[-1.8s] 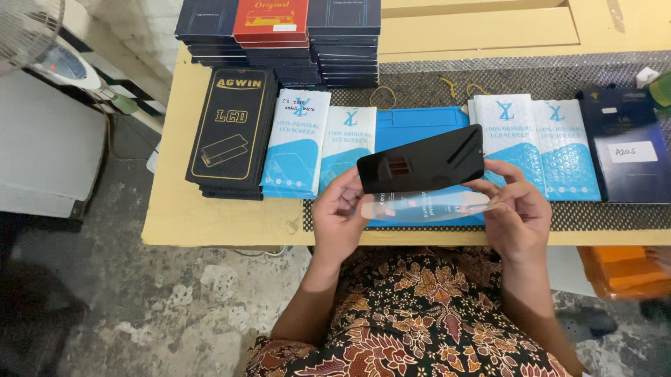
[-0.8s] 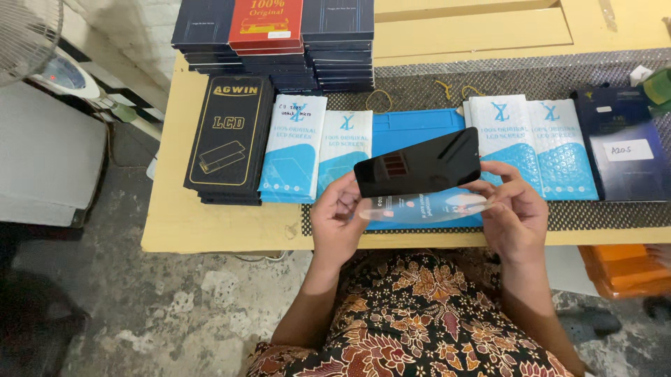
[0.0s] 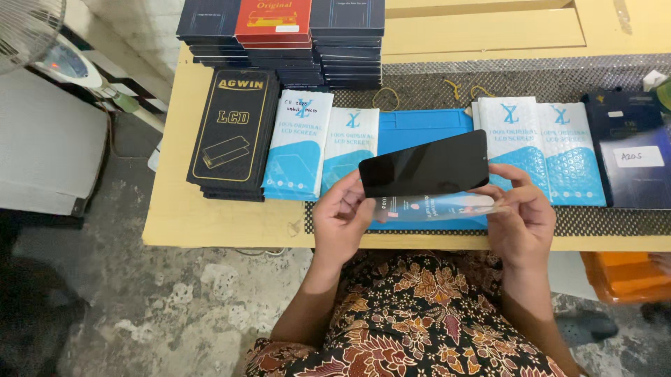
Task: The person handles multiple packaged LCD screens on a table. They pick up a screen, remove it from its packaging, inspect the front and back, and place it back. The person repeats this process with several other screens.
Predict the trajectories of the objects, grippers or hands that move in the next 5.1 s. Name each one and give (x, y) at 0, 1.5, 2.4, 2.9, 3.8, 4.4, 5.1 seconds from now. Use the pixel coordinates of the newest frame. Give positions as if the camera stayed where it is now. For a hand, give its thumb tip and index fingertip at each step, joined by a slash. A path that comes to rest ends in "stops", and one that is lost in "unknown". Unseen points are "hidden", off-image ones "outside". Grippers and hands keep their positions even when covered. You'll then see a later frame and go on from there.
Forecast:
black phone LCD screen: (425, 165) (427, 182) (425, 184) (425, 189) (425, 195) (426, 200) (432, 203)
clear printed protective film: (432, 207) (436, 190) (427, 185) (426, 190) (425, 196) (427, 201) (432, 204)
left hand: (373, 201)/(362, 171) (368, 193)/(367, 178) (372, 193)/(371, 181) (372, 197)/(370, 187) (367, 198)/(363, 192) (367, 196)/(365, 194) (375, 192)/(371, 201)
right hand: (498, 203)/(499, 208) (509, 199)/(526, 182) (497, 198)/(507, 179) (492, 197)/(498, 183) (496, 205)/(494, 192) (496, 206)/(497, 207) (506, 203)/(503, 202)

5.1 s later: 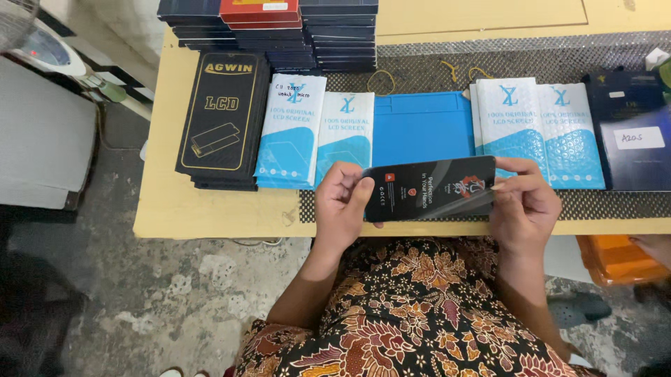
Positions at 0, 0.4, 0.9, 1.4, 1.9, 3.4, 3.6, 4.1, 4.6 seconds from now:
black phone LCD screen: (429, 190) (433, 191) (434, 196) (429, 205) (437, 194) (428, 189) (423, 176) (423, 171) (407, 149)
clear printed protective film: (429, 191) (433, 193) (434, 193) (432, 184) (437, 185) (428, 189) (423, 176) (423, 171) (407, 149)
left hand: (370, 179)/(366, 189) (372, 181)/(369, 192) (377, 183)/(371, 195) (374, 181)/(371, 190) (374, 179)/(374, 182) (375, 179)/(372, 185) (368, 179)/(369, 182) (364, 178)/(366, 180) (348, 175)/(346, 169)
right hand: (504, 188)/(501, 187) (510, 187)/(504, 187) (510, 180)/(509, 184) (506, 172)/(506, 172) (512, 179)/(518, 178) (545, 201)/(541, 214) (559, 215)/(564, 219) (411, 251)/(399, 182) (495, 203)/(498, 145)

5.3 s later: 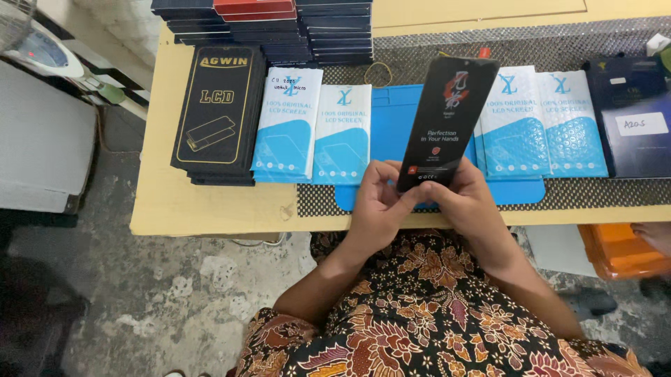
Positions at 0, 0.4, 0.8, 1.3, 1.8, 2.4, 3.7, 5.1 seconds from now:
black phone LCD screen: (447, 126) (454, 129) (456, 129) (458, 129) (420, 133) (386, 129) (424, 140) (625, 138)
clear printed protective film: (447, 126) (454, 129) (456, 129) (458, 129) hidden hidden hidden (625, 138)
left hand: (426, 188)/(402, 183) (423, 191)/(400, 186) (422, 192)/(401, 186) (433, 192)/(409, 156) (439, 192)/(419, 131) (392, 172)/(389, 135) (414, 187)/(410, 132) (504, 216)/(518, 160)
right hand: (424, 184)/(427, 168) (442, 168)/(431, 173) (471, 159)/(429, 179) (453, 176)/(437, 170) (429, 183)/(428, 143) (422, 206)/(407, 191) (435, 200)/(444, 150) (607, 168)/(620, 148)

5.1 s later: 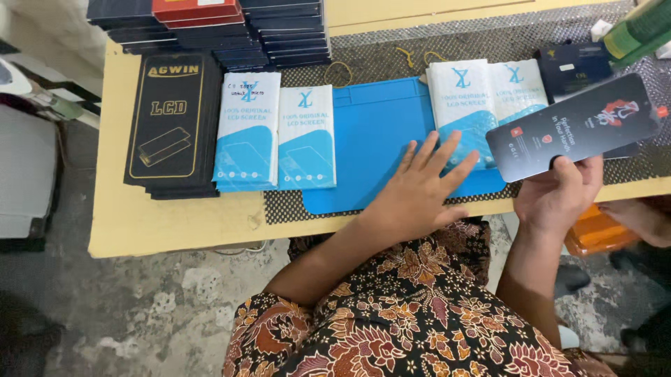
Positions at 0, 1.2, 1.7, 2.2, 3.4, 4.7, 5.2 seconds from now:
black phone LCD screen: (572, 128) (523, 110) (509, 126) (492, 124) hidden hidden hidden
clear printed protective film: (572, 128) (523, 110) (509, 126) (492, 124) hidden hidden hidden
white and blue LCD sleeve: (306, 136) (340, 147) (384, 178) (394, 172) (451, 128) (481, 122) (383, 143)
stack of white and blue LCD sleeves: (463, 113) (463, 113) (463, 113) (463, 113) (463, 113) (482, 85) (381, 127)
left hand: (468, 211)/(476, 155) (355, 173)/(316, 124) (373, 205)/(370, 156) (381, 214)/(379, 162) (467, 189)/(435, 117) (454, 165)/(453, 113) (358, 182)/(343, 126)
right hand: (559, 157)/(569, 137) (512, 146)/(526, 118) (503, 157)/(511, 132) (452, 175)/(463, 149) (452, 190)/(459, 152) (468, 158)/(507, 119) (389, 170)/(436, 121)

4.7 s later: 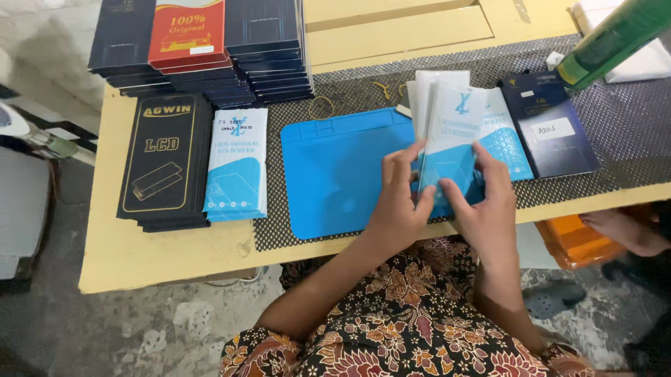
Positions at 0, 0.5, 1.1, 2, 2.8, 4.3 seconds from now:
white and blue LCD sleeve: (451, 147) (363, 170) (380, 192) (388, 195) (382, 193) (374, 182)
stack of white and blue LCD sleeves: (436, 117) (366, 149) (379, 173) (381, 181) (375, 179) (371, 164)
left hand: (430, 186)/(424, 140) (342, 206)/(324, 155) (372, 208)/(338, 171) (369, 207)/(354, 194) (363, 207)/(350, 193) (364, 198)/(354, 184)
right hand: (443, 179)/(475, 143) (372, 193)/(411, 147) (382, 208)/(402, 162) (354, 152)/(347, 146) (329, 119)/(327, 109) (395, 143)/(390, 122)

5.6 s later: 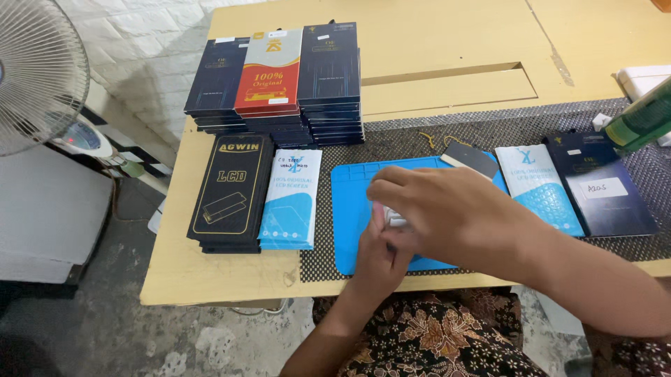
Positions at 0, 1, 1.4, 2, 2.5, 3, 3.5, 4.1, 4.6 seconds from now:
white and blue LCD sleeve: (396, 220) (427, 232) (429, 234) (421, 228) (421, 224) (411, 209) (431, 183) (524, 186) (543, 185)
stack of white and blue LCD sleeves: (394, 214) (428, 216) (429, 220) (422, 209) (422, 204) (411, 193) (428, 174) (521, 180) (535, 181)
left hand: (411, 237)/(384, 196) (402, 264)/(377, 218) (392, 251)/(384, 233) (395, 249)/(376, 220) (393, 247)/(388, 215) (389, 245)/(377, 209) (416, 228)/(398, 189) (506, 254)/(496, 194) (522, 237)/(524, 207)
right hand: (382, 229)/(382, 209) (434, 249)/(430, 222) (428, 244)/(429, 218) (434, 236)/(437, 221) (446, 226)/(444, 215) (430, 234)/(426, 213) (464, 223)/(471, 184) (511, 253)/(572, 193) (539, 238)/(580, 203)

